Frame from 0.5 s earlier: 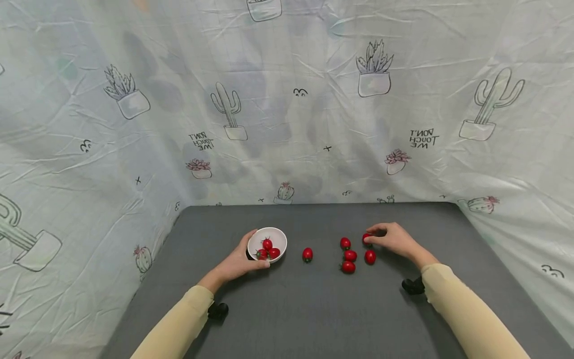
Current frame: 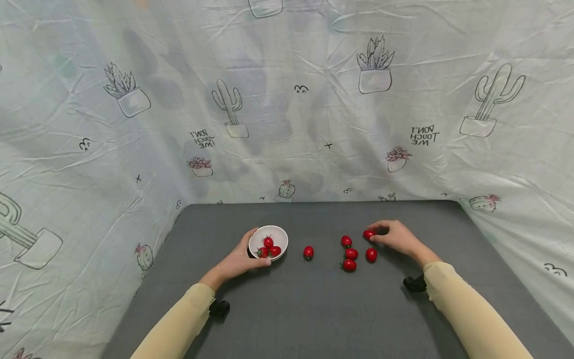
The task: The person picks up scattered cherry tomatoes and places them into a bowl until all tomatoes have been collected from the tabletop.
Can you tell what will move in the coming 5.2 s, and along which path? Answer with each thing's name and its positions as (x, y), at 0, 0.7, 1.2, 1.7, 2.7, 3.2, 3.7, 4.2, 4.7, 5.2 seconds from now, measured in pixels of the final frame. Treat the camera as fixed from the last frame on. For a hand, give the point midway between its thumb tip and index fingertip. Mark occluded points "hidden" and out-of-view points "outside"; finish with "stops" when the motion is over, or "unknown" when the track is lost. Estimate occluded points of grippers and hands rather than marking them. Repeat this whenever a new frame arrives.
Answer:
red cherry tomato: (369, 234) (369, 233) (357, 224) (332, 221) (300, 226) (290, 231) (280, 235) (277, 235) (279, 247) (279, 247)
right hand: (369, 235) (368, 234) (356, 226) (332, 223) (298, 227) (287, 232) (277, 236) (274, 237) (282, 232) (303, 227)

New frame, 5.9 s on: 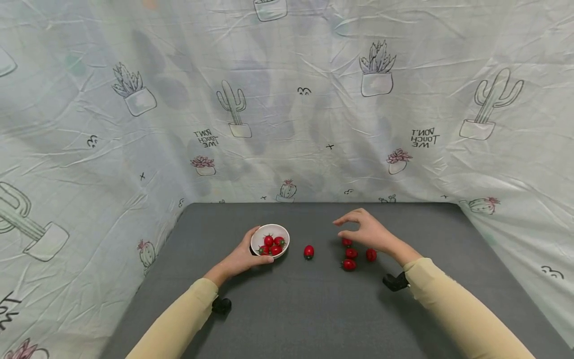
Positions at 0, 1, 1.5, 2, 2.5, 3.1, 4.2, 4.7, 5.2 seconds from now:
red cherry tomato: (371, 255) (371, 255) (371, 255) (370, 255) (371, 256) (368, 256) (346, 233) (321, 224) (300, 222)
right hand: (335, 231) (368, 246) (371, 253) (370, 255) (370, 256) (368, 256) (346, 235) (320, 226) (298, 223)

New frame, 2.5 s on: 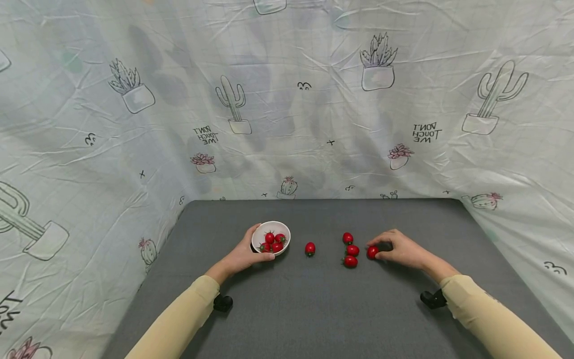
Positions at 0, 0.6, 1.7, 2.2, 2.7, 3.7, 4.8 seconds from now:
red cherry tomato: (372, 252) (369, 252) (347, 230) (322, 221) (301, 219) (278, 222) (276, 231)
right hand: (371, 253) (370, 253) (348, 232) (321, 223) (299, 220) (275, 223) (287, 221)

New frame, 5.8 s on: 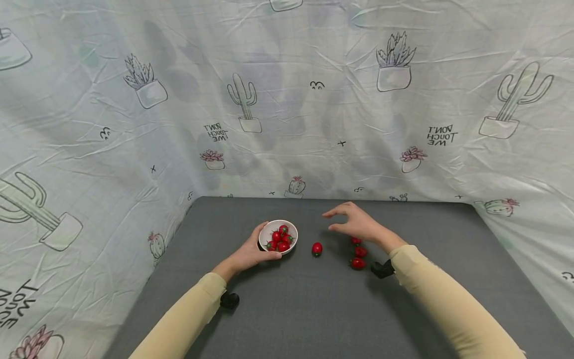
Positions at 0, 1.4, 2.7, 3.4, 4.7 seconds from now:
red cherry tomato: (356, 240) (357, 241) (364, 235) (345, 225) (303, 214)
right hand: (324, 224) (355, 241) (363, 237) (342, 226) (299, 216)

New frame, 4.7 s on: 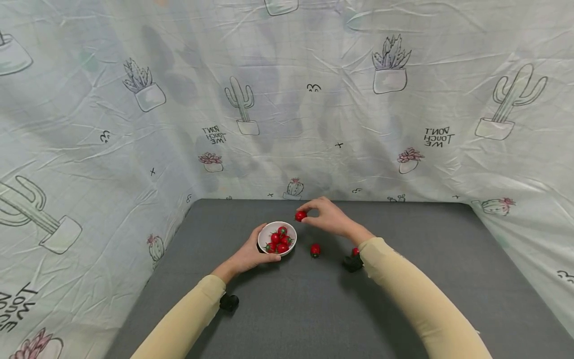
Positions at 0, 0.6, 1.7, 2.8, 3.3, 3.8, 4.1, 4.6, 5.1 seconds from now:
red cherry tomato: (300, 215) (286, 219) (272, 227) (267, 239) stops
right hand: (296, 217) (281, 222) (269, 229) (311, 233) (334, 233) (349, 238) (357, 242) (361, 250) (360, 254)

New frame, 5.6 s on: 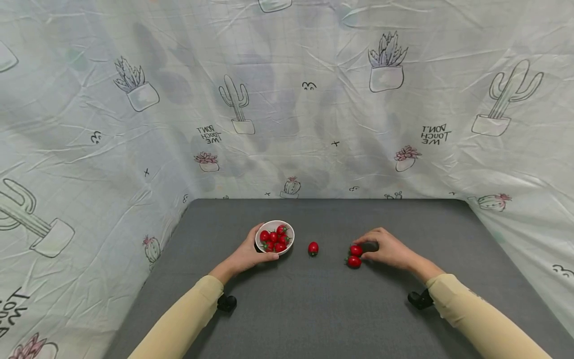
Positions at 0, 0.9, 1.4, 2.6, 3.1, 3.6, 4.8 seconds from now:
red cherry tomato: (356, 250) (356, 251) (355, 253) (353, 246) (341, 238) (322, 235) (287, 227)
right hand: (357, 253) (356, 253) (355, 254) (353, 247) (342, 240) (320, 235) (285, 228)

